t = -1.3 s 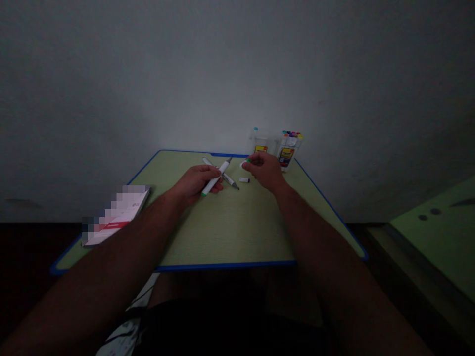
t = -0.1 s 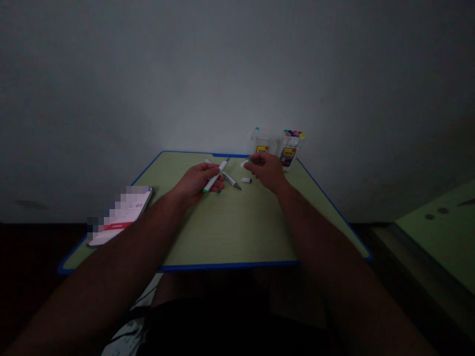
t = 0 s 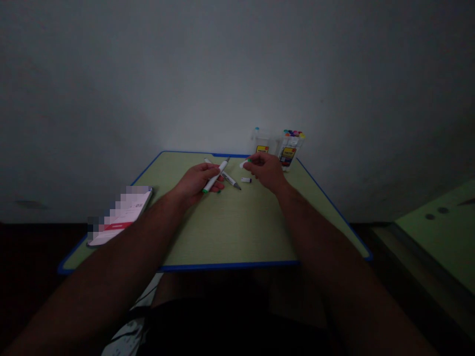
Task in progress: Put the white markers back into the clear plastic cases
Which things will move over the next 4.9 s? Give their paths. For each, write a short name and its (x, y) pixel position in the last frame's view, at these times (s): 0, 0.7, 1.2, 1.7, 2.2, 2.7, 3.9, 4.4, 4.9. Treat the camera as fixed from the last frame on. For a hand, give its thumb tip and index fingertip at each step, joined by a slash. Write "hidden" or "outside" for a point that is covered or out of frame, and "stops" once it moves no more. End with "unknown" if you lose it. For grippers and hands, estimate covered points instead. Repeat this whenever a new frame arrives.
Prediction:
white marker with green ends: (216, 176) (216, 176) (218, 176) (223, 178) (225, 177) (227, 178) (228, 178) (233, 168) (236, 163)
left hand: (220, 171)/(222, 169) (220, 171)/(222, 169) (222, 172)/(225, 171) (226, 176)/(229, 173) (226, 177)/(231, 174) (226, 179)/(229, 175) (227, 179)/(227, 177) (220, 170)/(223, 172) (216, 167)/(217, 168)
right hand: (242, 164)/(247, 163) (242, 165)/(247, 165) (243, 161)/(248, 162) (245, 156)/(249, 161) (243, 160)/(246, 166) (244, 167)/(246, 169) (243, 170)/(246, 171) (251, 164)/(251, 157) (255, 160)/(255, 154)

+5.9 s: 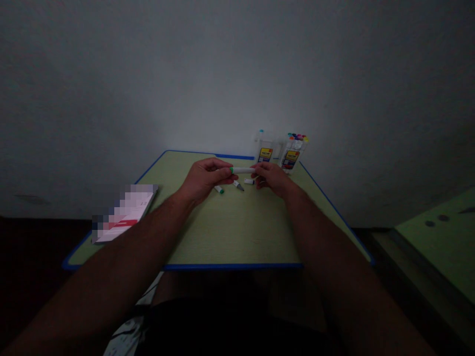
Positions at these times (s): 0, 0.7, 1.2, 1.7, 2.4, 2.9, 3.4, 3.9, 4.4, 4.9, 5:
white marker with green ends: (243, 170) (233, 165) (231, 168) (234, 164) (256, 149) (283, 126) (279, 129) (265, 144) (261, 148) stops
left hand: (234, 171)/(229, 168) (216, 171)/(215, 168) (214, 171)/(215, 168) (215, 169)/(214, 166) (216, 174)/(217, 171) (220, 174)/(221, 172) (220, 174)/(222, 173) stops
right hand: (252, 169)/(252, 169) (246, 167)/(246, 158) (249, 163)/(244, 162) (253, 158)/(252, 158) (278, 144)/(278, 142) (308, 119)/(307, 123) (296, 117)/(296, 117) (273, 134)/(273, 132) (268, 137)/(270, 135) (270, 136)/(268, 131) (269, 136)/(268, 131)

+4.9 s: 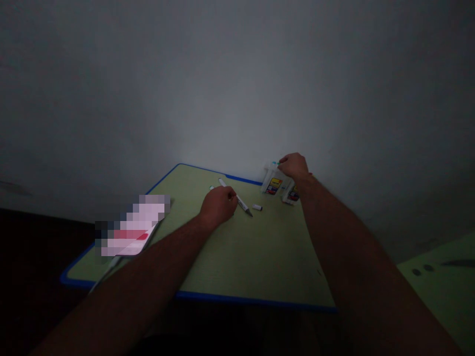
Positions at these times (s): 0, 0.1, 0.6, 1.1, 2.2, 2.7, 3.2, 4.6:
white marker with green ends: (231, 211) (231, 211) (231, 211) (231, 211) (228, 207) (240, 197) (246, 196) (252, 189)
left hand: (235, 197)/(236, 198) (234, 197)/(235, 199) (234, 197)/(235, 199) (228, 194)/(231, 194) (221, 207)/(224, 205) (230, 198)/(232, 197) (237, 198)/(238, 195) (229, 191)/(229, 186)
right hand: (281, 168)/(279, 164) (280, 168)/(279, 163) (282, 168)/(281, 163) (282, 162)/(280, 159) (265, 192)/(262, 195) (256, 192)/(255, 192) (254, 197)/(252, 191) (265, 191)/(269, 187)

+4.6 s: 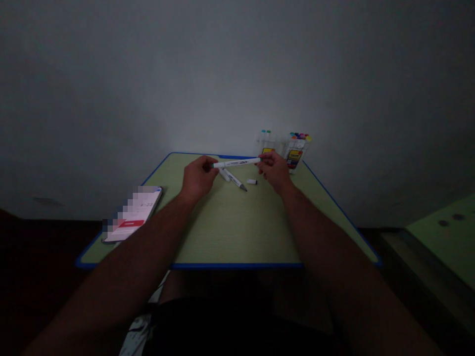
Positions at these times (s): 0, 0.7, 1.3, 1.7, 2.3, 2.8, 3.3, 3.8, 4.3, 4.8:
white marker with green ends: (237, 162) (222, 161) (225, 168) (230, 175) (237, 163) stops
left hand: (217, 169)/(217, 164) (218, 162)/(216, 161) (228, 167)/(229, 170) (231, 175)/(230, 176) (220, 169)/(218, 163) stops
right hand: (256, 163)/(259, 158) (244, 174)/(247, 170) (241, 168)/(244, 168) (243, 165)/(244, 165) (258, 158)/(259, 159) stops

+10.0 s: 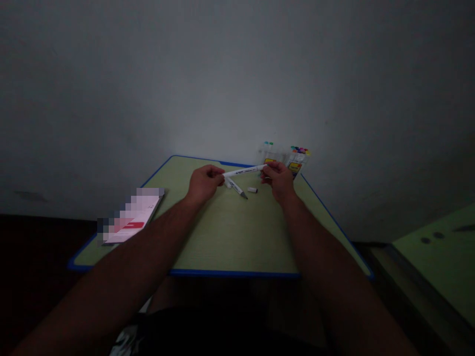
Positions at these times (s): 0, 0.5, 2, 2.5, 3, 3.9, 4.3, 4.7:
white marker with green ends: (245, 170) (245, 170) (293, 135) (289, 142) (278, 155) (271, 160) stops
left hand: (224, 178)/(224, 173) (223, 179)/(222, 173) (224, 195)/(223, 195) stops
right hand: (262, 166)/(265, 164) (262, 165)/(268, 164) (316, 133)/(324, 131) (302, 133)/(306, 126) (283, 145)/(283, 139) (277, 146)/(275, 142) (280, 144)/(276, 139) (281, 134)/(278, 133)

